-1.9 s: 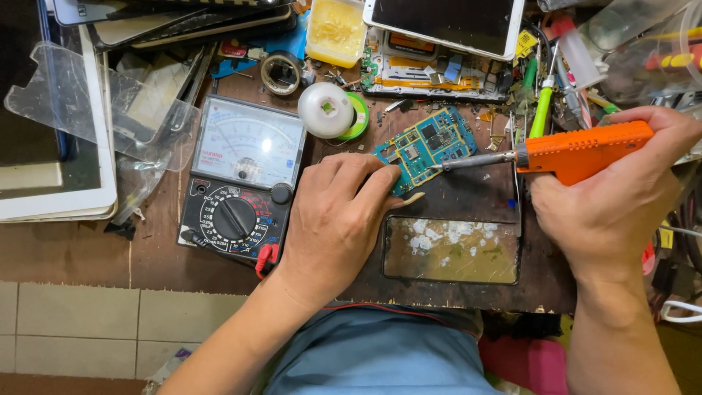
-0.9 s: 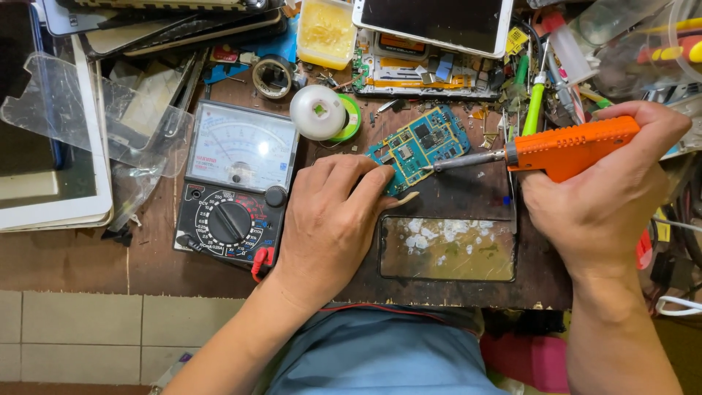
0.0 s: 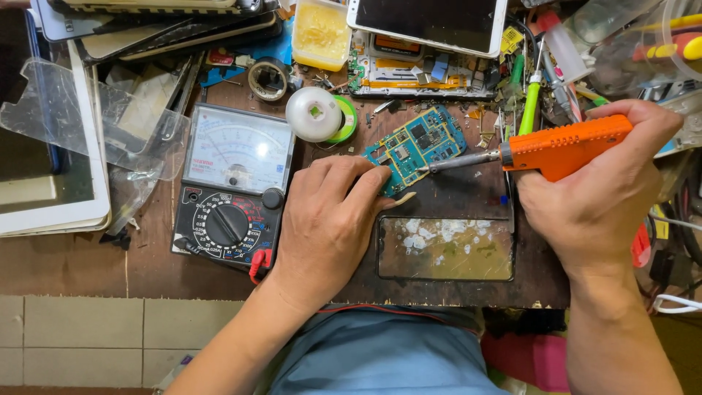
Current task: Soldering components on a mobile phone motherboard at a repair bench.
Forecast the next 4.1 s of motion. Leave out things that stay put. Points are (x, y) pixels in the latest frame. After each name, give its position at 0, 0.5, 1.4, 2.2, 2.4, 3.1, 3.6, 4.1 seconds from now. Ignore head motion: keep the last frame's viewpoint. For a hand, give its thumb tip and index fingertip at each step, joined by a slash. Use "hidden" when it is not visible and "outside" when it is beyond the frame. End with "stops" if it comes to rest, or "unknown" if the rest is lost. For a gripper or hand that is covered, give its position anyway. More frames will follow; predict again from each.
orange soldering gun: (557, 149) (557, 148) (557, 149) (559, 149) (626, 150) (566, 220) (552, 213) (550, 214)
left hand: (394, 191)/(385, 174) (396, 191)/(385, 174) (395, 192)/(385, 174) (393, 191)/(385, 173) (393, 193)/(384, 175) (403, 208)/(389, 186) (398, 202)/(387, 181) (394, 199)/(388, 179)
right hand: (538, 160)/(616, 119) (541, 155)/(618, 118) (539, 158)/(618, 119) (534, 152)/(623, 120) (561, 138)/(688, 111) (531, 225)/(628, 206) (527, 223)/(613, 202) (526, 221)/(612, 206)

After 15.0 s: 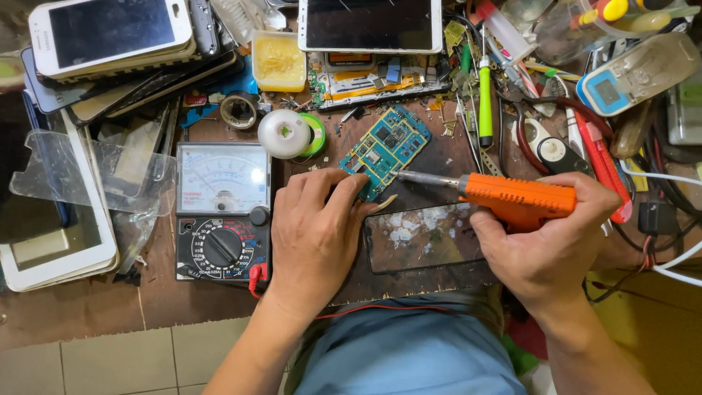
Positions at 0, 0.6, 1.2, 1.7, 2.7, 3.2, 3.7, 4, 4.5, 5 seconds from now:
orange soldering gun: (509, 197) (513, 196) (548, 210) (542, 226) (530, 226) (550, 223) (571, 169) (591, 11) outside outside
teal phone motherboard: (385, 151) (385, 151) (392, 150) (388, 152) (385, 152) (392, 154) (378, 92) outside outside outside
left hand: (370, 196)/(362, 183) (368, 197)/(360, 184) (376, 198)/(365, 179) (373, 198)/(366, 179) (393, 193)/(338, 167) (390, 191)/(352, 171) (341, 103)/(311, 88) outside outside outside
right hand: (487, 206)/(568, 185) (486, 206)/(565, 186) (502, 211)/(603, 202) (505, 228)/(604, 204) (499, 227)/(517, 201) (510, 225)/(535, 197) (514, 167)/(583, 134) (521, 29)/outside (499, 1)/outside outside

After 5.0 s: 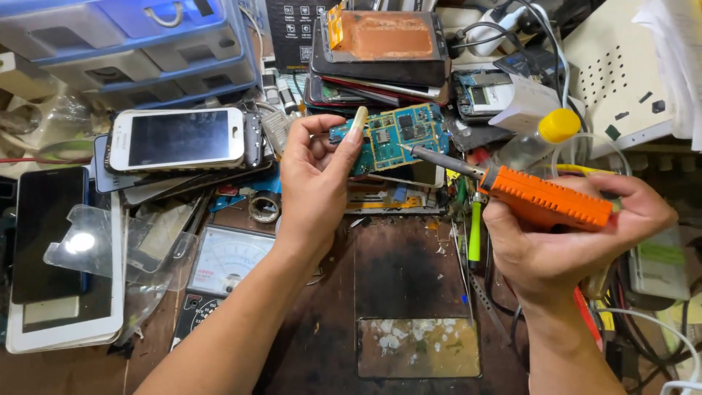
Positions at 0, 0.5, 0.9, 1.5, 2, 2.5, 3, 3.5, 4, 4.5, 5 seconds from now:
orange soldering gun: (537, 199) (525, 194) (522, 190) (526, 188) (517, 188) stops
left hand: (354, 133)/(340, 126) (365, 139)/(344, 136) (366, 141)/(342, 138) stops
right hand: (504, 191)/(599, 187) (501, 195)/(579, 184) (496, 193)/(570, 187) (503, 191)/(577, 184) (495, 195)/(566, 188) (491, 193)/(563, 187) stops

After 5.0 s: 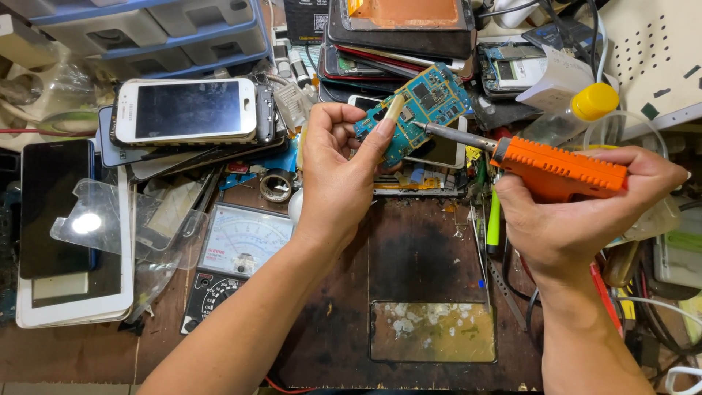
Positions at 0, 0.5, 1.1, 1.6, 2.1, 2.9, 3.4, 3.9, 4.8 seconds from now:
orange soldering gun: (551, 171) (568, 172) (558, 170) (557, 171) (557, 171) (559, 171) (557, 172) (554, 174) (564, 175)
teal phone motherboard: (414, 114) (416, 110) (415, 111) (416, 112) (416, 112) (415, 112) (415, 113) (417, 112) (412, 98)
right hand: (519, 174)/(606, 167) (536, 169)/(622, 169) (529, 174)/(613, 168) (529, 175)/(612, 169) (530, 174)/(612, 171) (530, 176)/(613, 170) (527, 175)/(613, 170) (529, 177)/(614, 170) (536, 177)/(625, 170)

